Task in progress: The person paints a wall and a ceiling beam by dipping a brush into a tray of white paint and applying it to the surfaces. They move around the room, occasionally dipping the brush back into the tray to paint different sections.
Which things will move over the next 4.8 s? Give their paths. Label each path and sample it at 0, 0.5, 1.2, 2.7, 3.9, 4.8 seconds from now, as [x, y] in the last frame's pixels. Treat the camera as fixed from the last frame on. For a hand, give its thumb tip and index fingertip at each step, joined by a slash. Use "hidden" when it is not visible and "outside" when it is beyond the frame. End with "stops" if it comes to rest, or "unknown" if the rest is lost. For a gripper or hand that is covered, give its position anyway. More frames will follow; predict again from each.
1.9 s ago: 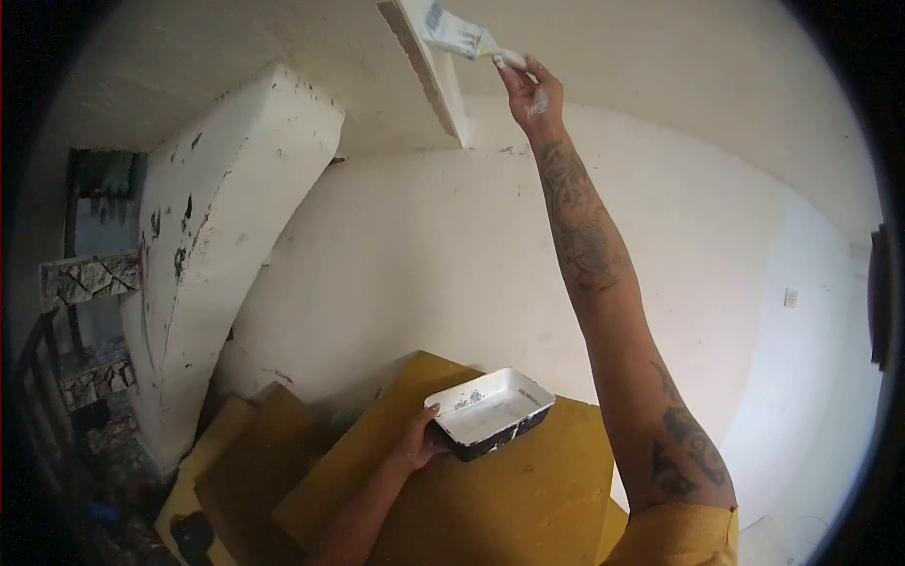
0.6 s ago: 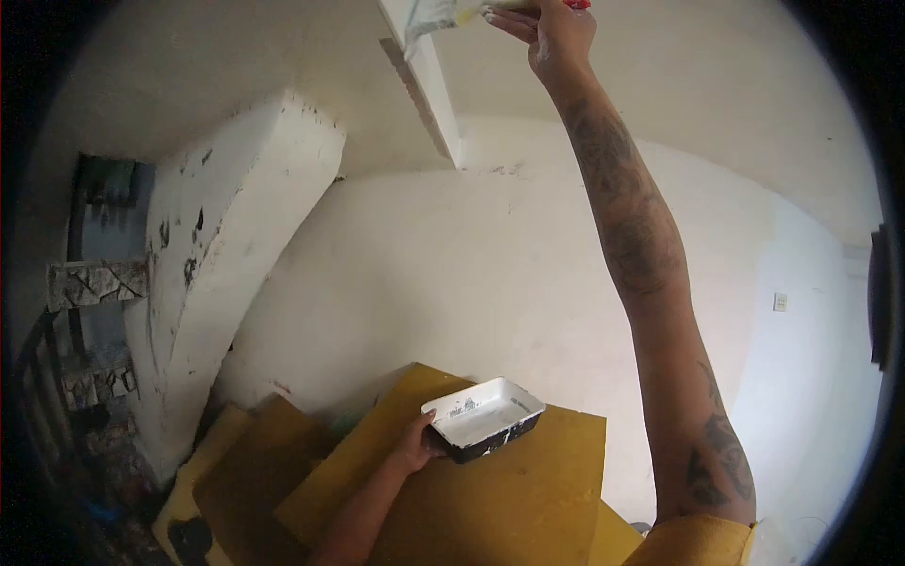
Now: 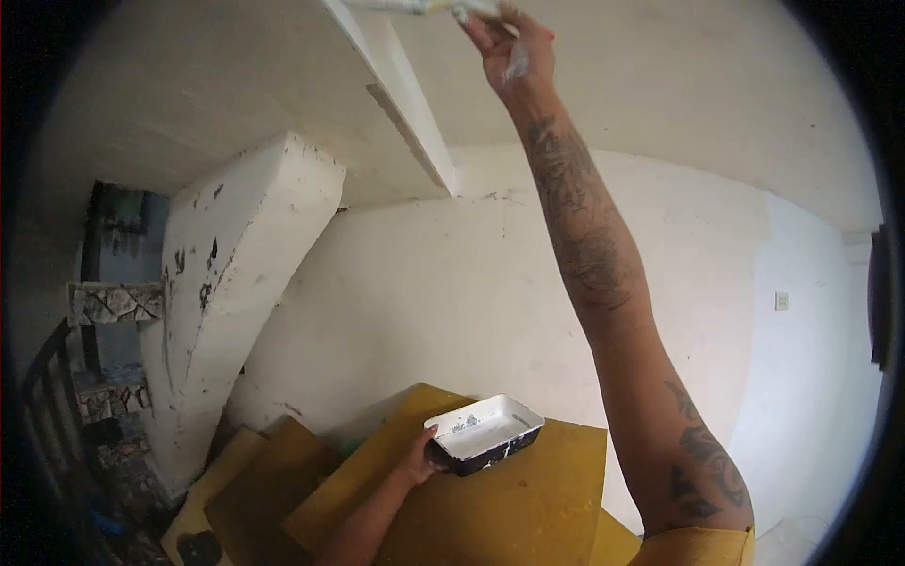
paintbrush with yellow and red handle: [431, 6] [478, 115] outside outside [477, 110] [461, 113]
right hand: [511, 7]/[498, 7] [505, 95]/[506, 100] outside outside [500, 83]/[501, 87] outside

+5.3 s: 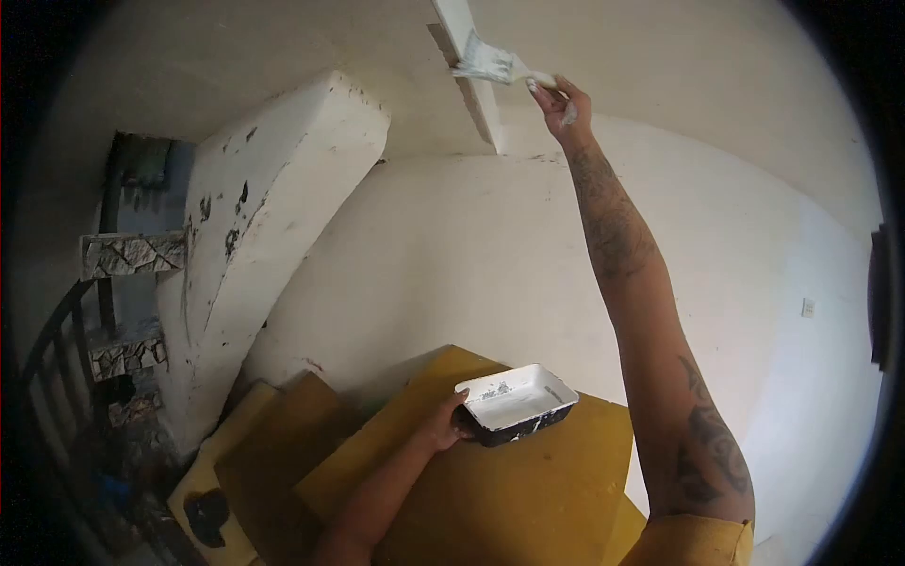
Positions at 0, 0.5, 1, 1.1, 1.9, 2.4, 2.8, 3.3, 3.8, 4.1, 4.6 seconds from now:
paintbrush with yellow and red handle: [511, 68] [593, 195] [727, 429] [723, 437] [720, 493] [690, 546] outside outside outside outside outside
black tray coated with white paint: [516, 403] [515, 404] [520, 403] [520, 415] outside outside outside outside outside outside outside
left hand: [464, 392]/[480, 394] [463, 389]/[479, 397] [477, 405]/[473, 406] [481, 427]/[475, 425] outside unknown
right hand: [560, 78]/[548, 76] [642, 185]/[635, 186] [767, 438]/[753, 425] [757, 449]/[745, 439] [722, 502]/[724, 490] [731, 516]/[726, 507] outside outside outside stops

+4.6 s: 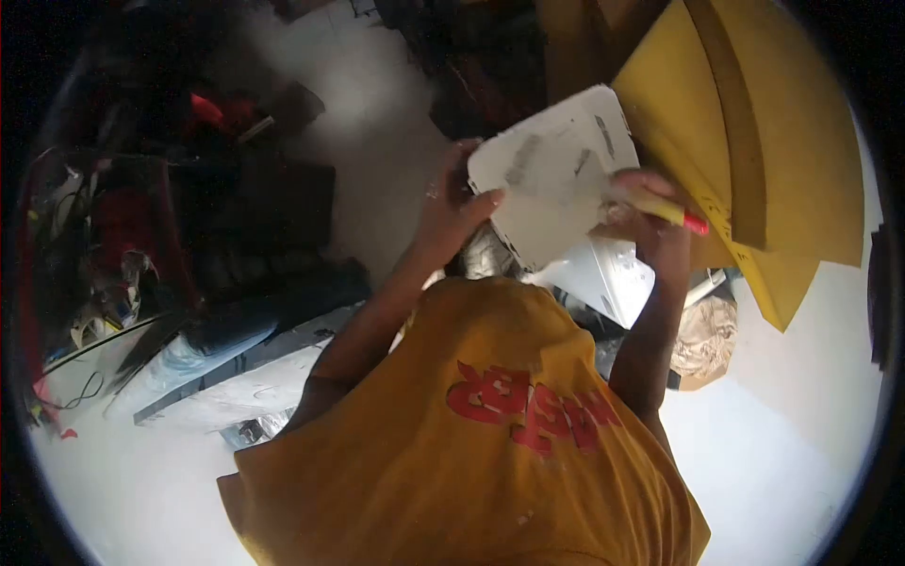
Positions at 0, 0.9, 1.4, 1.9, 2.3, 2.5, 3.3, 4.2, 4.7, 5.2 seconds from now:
paintbrush with yellow and red handle: [605, 194] [634, 180] [844, 261] hidden hidden hidden hidden hidden hidden hidden
black tray coated with white paint: [552, 173] [538, 161] [623, 102] hidden hidden hidden hidden hidden hidden hidden
left hand: [501, 196]/[476, 150] [455, 161]/[453, 129] [473, 66]/[498, 36] unknown
right hand: [615, 209]/[622, 192] [650, 220]/[661, 196] [834, 309]/[853, 283] unknown

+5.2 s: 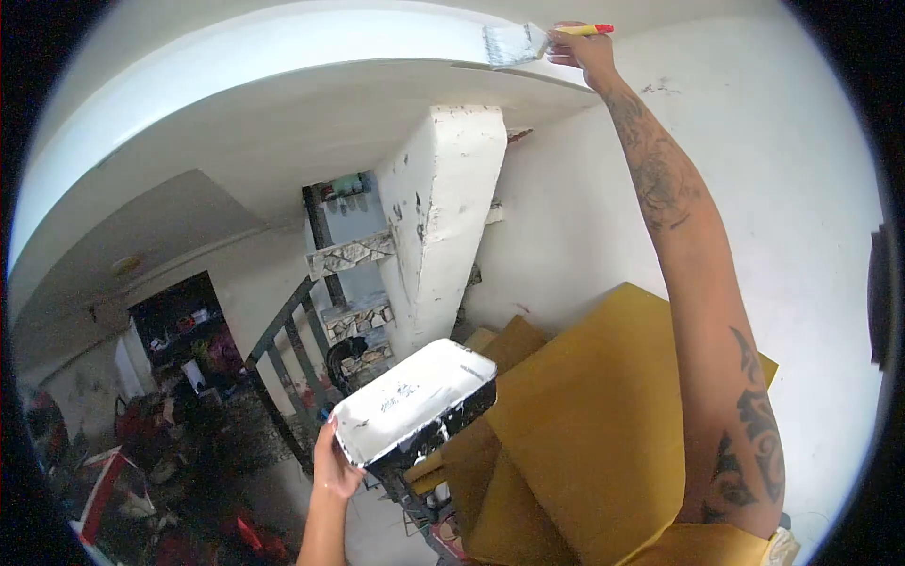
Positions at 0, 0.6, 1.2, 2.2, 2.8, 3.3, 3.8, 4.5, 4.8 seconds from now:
paintbrush with yellow and red handle: [537, 41] [445, 28] [509, 19] [463, 17] [614, 56] [597, 47] [593, 46] [618, 75] [653, 125]
black tray coated with white paint: [414, 405] [414, 412] [417, 414] [415, 423] [411, 430] [407, 434] [405, 436] [425, 485] [434, 505]
left hand: [331, 416]/[352, 407] [332, 418]/[351, 409] [336, 418]/[355, 410] [340, 426]/[357, 422] [339, 438]/[355, 432] [343, 447]/[357, 437] [342, 452]/[355, 448] unknown
right hand: [553, 32]/[555, 27] outside [528, 9]/[526, 7] outside [612, 44]/[625, 48] [608, 23]/[612, 39] [598, 35]/[609, 43] unknown

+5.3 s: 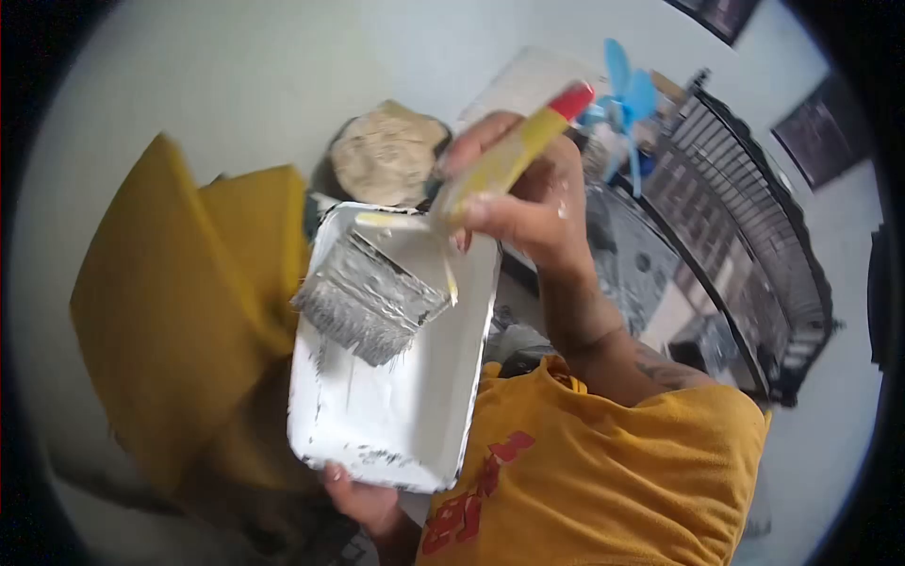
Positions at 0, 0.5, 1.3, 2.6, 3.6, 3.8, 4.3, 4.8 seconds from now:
paintbrush with yellow and red handle: [431, 241] [545, 187] [553, 185] [653, 210] [557, 159] [565, 197] [661, 219] [710, 212]
black tray coated with white paint: [393, 354] [516, 208] [546, 214] [660, 219] [583, 176] [595, 184] [678, 200] [729, 197]
left hand: [323, 466]/[325, 420] [472, 244]/[459, 219] [513, 180]/[528, 184] [623, 185]/[632, 195] [545, 149]/[557, 156] [557, 153]/[564, 161] [638, 175]/[652, 187] [698, 162]/[703, 171]
right hand: [448, 214]/[448, 162] [550, 203]/[552, 187] [543, 192]/[541, 184] [638, 206]/[653, 207] [502, 177]/[527, 171] [573, 232]/[592, 228] [610, 432]/[612, 446] [600, 435]/[600, 472]

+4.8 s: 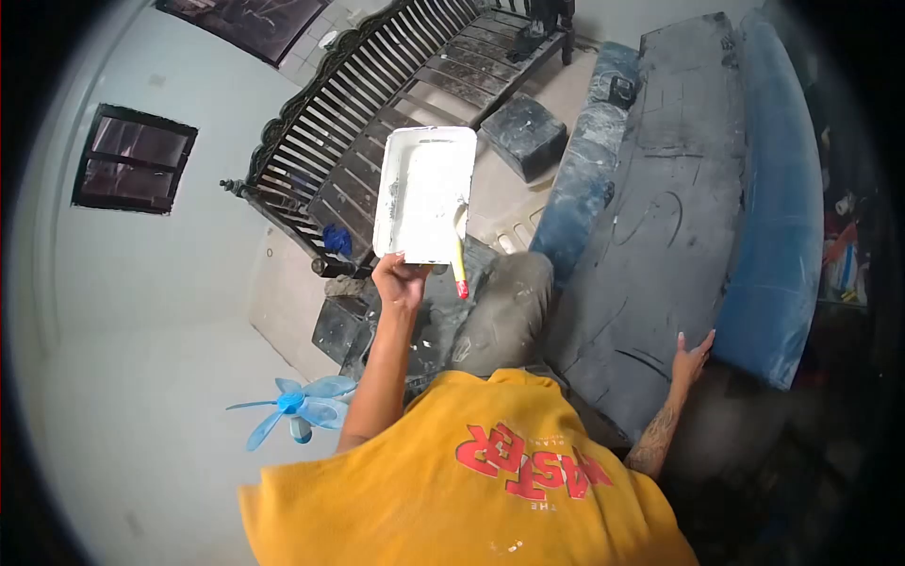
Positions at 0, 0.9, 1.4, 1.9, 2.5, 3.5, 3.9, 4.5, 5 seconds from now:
paintbrush with yellow and red handle: [454, 228] [502, 162] [457, 74] [366, 89] [338, 90] [320, 114] [304, 141] [288, 195] [263, 232]
black tray coated with white paint: [426, 195] [503, 125] [463, 55] [351, 77] [315, 91] [307, 114] [290, 149] [276, 208] [254, 242]
left hand: [397, 256]/[403, 236] [458, 151]/[468, 146] [426, 74]/[441, 68] [335, 108]/[343, 101] [316, 110]/[318, 107] [309, 133]/[308, 134] [300, 163]/[298, 169] [290, 219]/[290, 220] [264, 254]/[264, 253]
right hand: [681, 333]/[713, 329] [678, 331]/[708, 332] [656, 283]/[662, 295] [545, 145]/[547, 152] [502, 76]/[504, 81] [433, 92]/[433, 94] [415, 101]/[420, 100] [347, 151]/[347, 153] [353, 162]/[360, 163]

